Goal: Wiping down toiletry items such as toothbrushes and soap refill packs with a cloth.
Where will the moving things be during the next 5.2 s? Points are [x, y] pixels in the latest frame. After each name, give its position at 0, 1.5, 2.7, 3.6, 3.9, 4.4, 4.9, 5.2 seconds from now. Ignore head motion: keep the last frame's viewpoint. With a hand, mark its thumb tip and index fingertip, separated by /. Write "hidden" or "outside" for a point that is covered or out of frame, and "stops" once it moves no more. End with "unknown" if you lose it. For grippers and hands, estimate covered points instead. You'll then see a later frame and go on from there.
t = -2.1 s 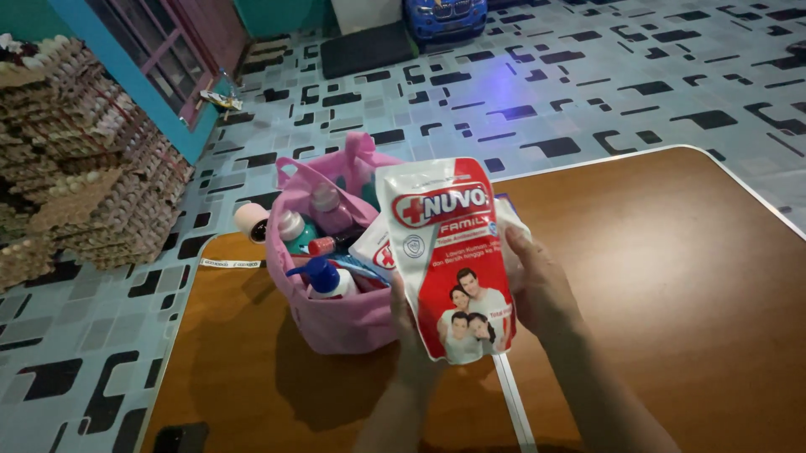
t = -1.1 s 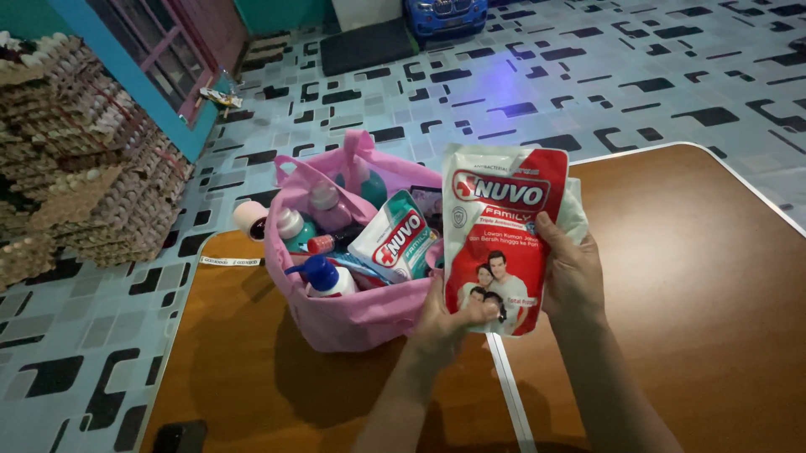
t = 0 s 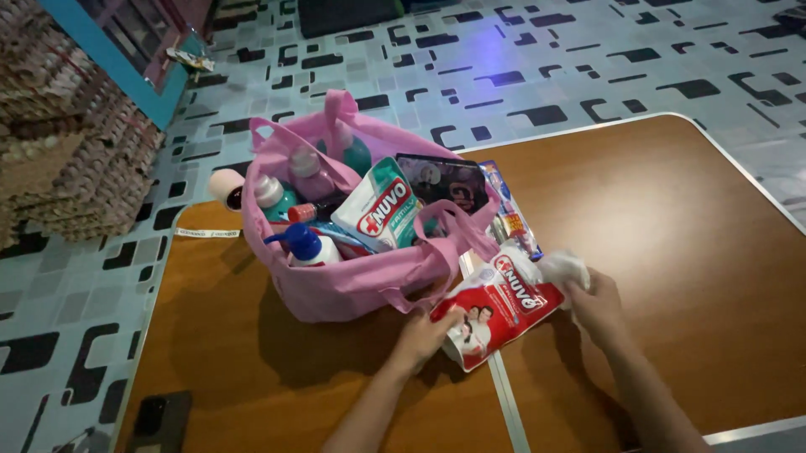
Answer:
red and white Nuvo soap refill pouch: [496, 306] [486, 318] [488, 317] [481, 319] [493, 317] [492, 320] [488, 319] [496, 312]
white wiping cloth: [563, 269] [525, 284] [499, 290] [518, 289] [454, 307] [528, 290] [491, 291] [468, 300]
left hand: [459, 311]/[452, 296] [433, 311]/[433, 290] [433, 310]/[430, 291] [432, 307]/[421, 299] [429, 314]/[427, 320] [454, 318]/[443, 308] [468, 354]/[446, 310] [462, 347]/[438, 293]
right hand: [561, 285]/[556, 274] [486, 314]/[501, 272] [467, 337]/[474, 286] [486, 320]/[497, 279] [427, 360]/[439, 301] [492, 321]/[510, 278] [472, 332]/[476, 286] [455, 345]/[461, 293]

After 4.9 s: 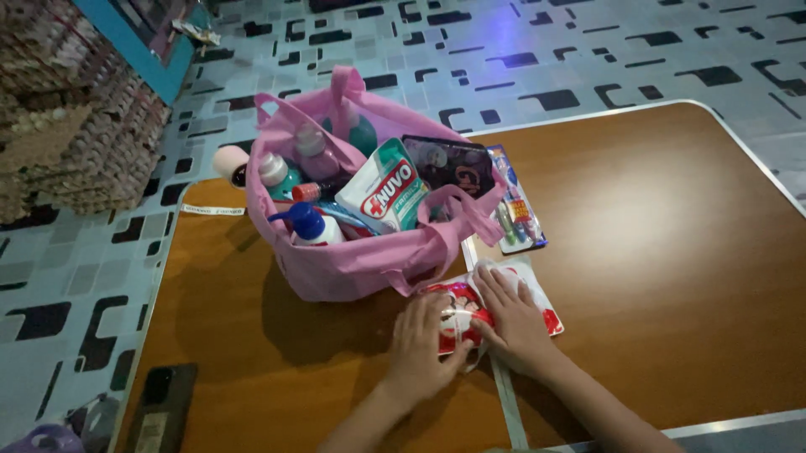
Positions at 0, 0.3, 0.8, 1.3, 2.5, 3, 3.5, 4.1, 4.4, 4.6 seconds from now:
white wiping cloth: [494, 279] [470, 288] [499, 283] [526, 274] [455, 294] [508, 280] [502, 280] [456, 294] [520, 280] [494, 281]
left hand: [468, 342]/[446, 297] [461, 334]/[439, 280] [443, 311]/[432, 282] [430, 303]/[426, 279] [432, 307]/[431, 280] [427, 301]/[430, 275] stops
right hand: [473, 320]/[478, 274] [455, 333]/[463, 280] [468, 319]/[485, 273] [488, 308]/[503, 263] [427, 355]/[446, 289] [473, 319]/[501, 271] [471, 329]/[485, 277] [428, 361]/[445, 293] [484, 322]/[499, 272] [459, 325]/[483, 273]

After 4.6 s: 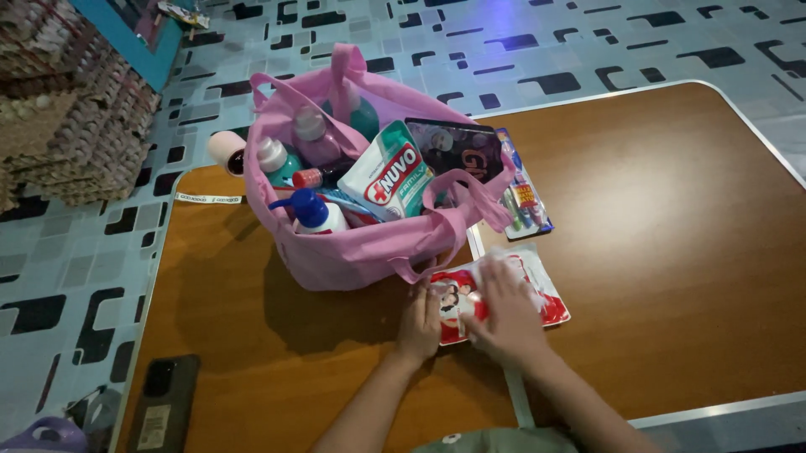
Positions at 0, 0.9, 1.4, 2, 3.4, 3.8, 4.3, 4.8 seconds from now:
white wiping cloth: [500, 269] [477, 279] [528, 266] [477, 280] [484, 318] [550, 316] [480, 342] [561, 321]
right hand: [465, 313]/[488, 261] [449, 317]/[470, 266] [492, 299]/[504, 259] [452, 338]/[468, 277] [447, 386]/[469, 309] [500, 362]/[528, 301] [450, 403]/[462, 328] [505, 357]/[545, 300]

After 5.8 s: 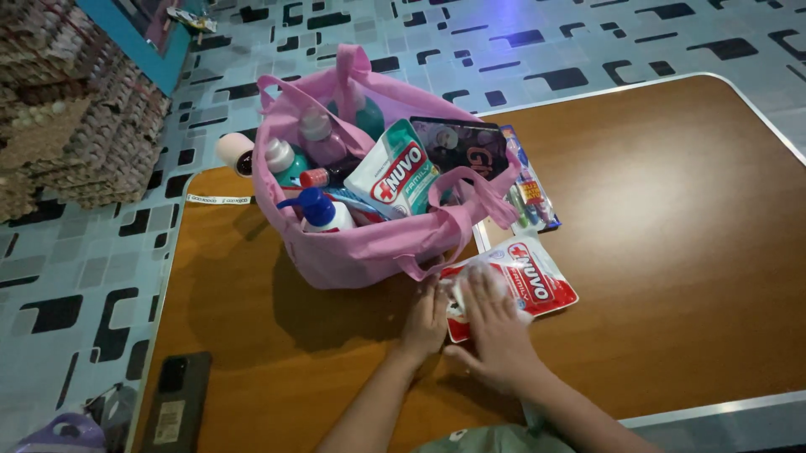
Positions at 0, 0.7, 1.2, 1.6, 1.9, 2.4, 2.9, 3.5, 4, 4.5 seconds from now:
red and white Nuvo soap refill pouch: [509, 288] [506, 306] [515, 306] [505, 311] [516, 309] [510, 308] [504, 309] [515, 310] [513, 309] [506, 311]
white wiping cloth: [482, 287] [536, 277] [470, 283] [527, 275] [478, 289] [520, 280] [529, 279] [483, 293] [498, 286] [527, 279]
left hand: [442, 290]/[441, 267] [446, 296]/[455, 282] [463, 313]/[452, 286] [445, 296]/[447, 271] [449, 301]/[451, 278] [446, 294]/[448, 269] [445, 294]/[447, 270] [449, 301]/[452, 282] [445, 297]/[447, 273] [448, 296]/[448, 272]
right hand: [450, 342]/[476, 276] [494, 322]/[518, 268] [444, 344]/[459, 280] [490, 314]/[514, 266] [452, 346]/[467, 285] [480, 316]/[508, 269] [498, 316]/[506, 272] [460, 336]/[469, 282] [467, 321]/[489, 273] [496, 315]/[503, 273]

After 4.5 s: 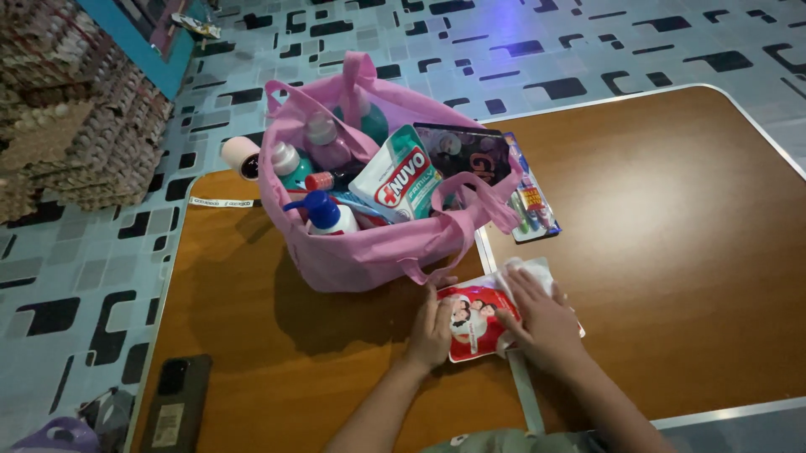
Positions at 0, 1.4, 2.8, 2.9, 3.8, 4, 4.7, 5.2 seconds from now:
white wiping cloth: [526, 281] [490, 294] [482, 304] [495, 296] [519, 280] [525, 280] [534, 282] [500, 290]
right hand: [495, 316]/[502, 274] [474, 333]/[480, 283] [446, 372]/[464, 298] [460, 364]/[478, 293] [485, 334]/[500, 277] [488, 324]/[508, 273] [494, 326]/[516, 273] [478, 350]/[490, 288]

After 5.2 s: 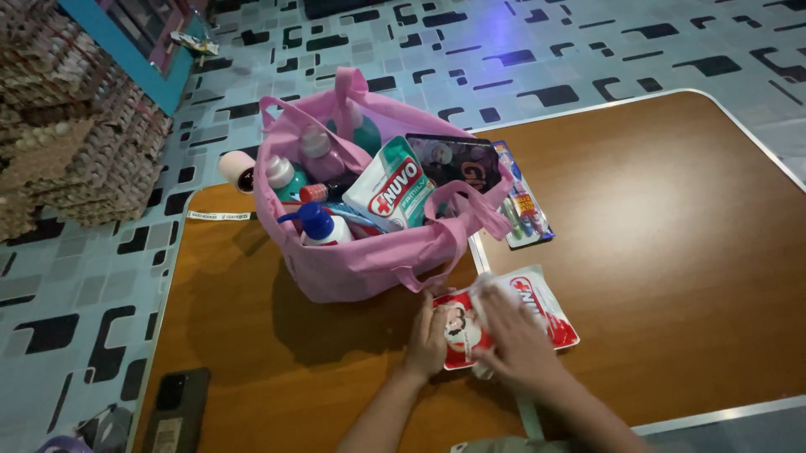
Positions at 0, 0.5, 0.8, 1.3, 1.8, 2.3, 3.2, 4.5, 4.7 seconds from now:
white wiping cloth: [492, 296] [474, 310] [504, 290] [476, 296] [507, 284] [535, 280] [485, 299] [546, 310] [553, 304]
left hand: [440, 307]/[445, 286] [439, 309]/[437, 286] [440, 308]/[438, 284] [458, 316]/[448, 281] [473, 347]/[451, 296] [477, 355]/[451, 298] [475, 362]/[452, 299] [462, 365]/[474, 332] [470, 346]/[467, 320]
right hand: [472, 356]/[482, 295] [448, 371]/[465, 303] [476, 349]/[488, 288] [456, 360]/[470, 296] [478, 334]/[492, 279] [497, 324]/[510, 273] [459, 361]/[476, 295] [547, 354]/[528, 300] [563, 331]/[543, 301]

